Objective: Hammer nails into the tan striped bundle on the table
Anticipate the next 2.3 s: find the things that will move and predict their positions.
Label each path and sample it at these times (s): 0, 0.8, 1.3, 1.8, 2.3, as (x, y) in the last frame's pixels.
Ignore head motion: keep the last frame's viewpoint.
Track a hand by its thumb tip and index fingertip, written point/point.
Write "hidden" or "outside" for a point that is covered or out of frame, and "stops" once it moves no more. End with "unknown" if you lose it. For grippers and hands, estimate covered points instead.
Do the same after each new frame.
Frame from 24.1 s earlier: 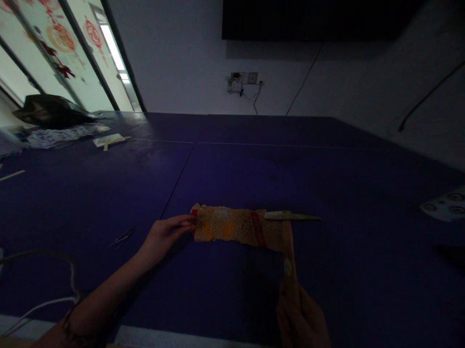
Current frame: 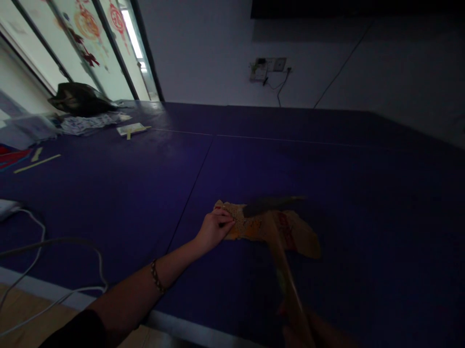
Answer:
hammer with wooden handle: hidden hidden hidden (364, 238) (386, 241)
left hand: (234, 222)/(237, 226) (235, 224)/(239, 228) (233, 224)/(237, 229) (238, 230)/(236, 211) (239, 227)/(222, 193)

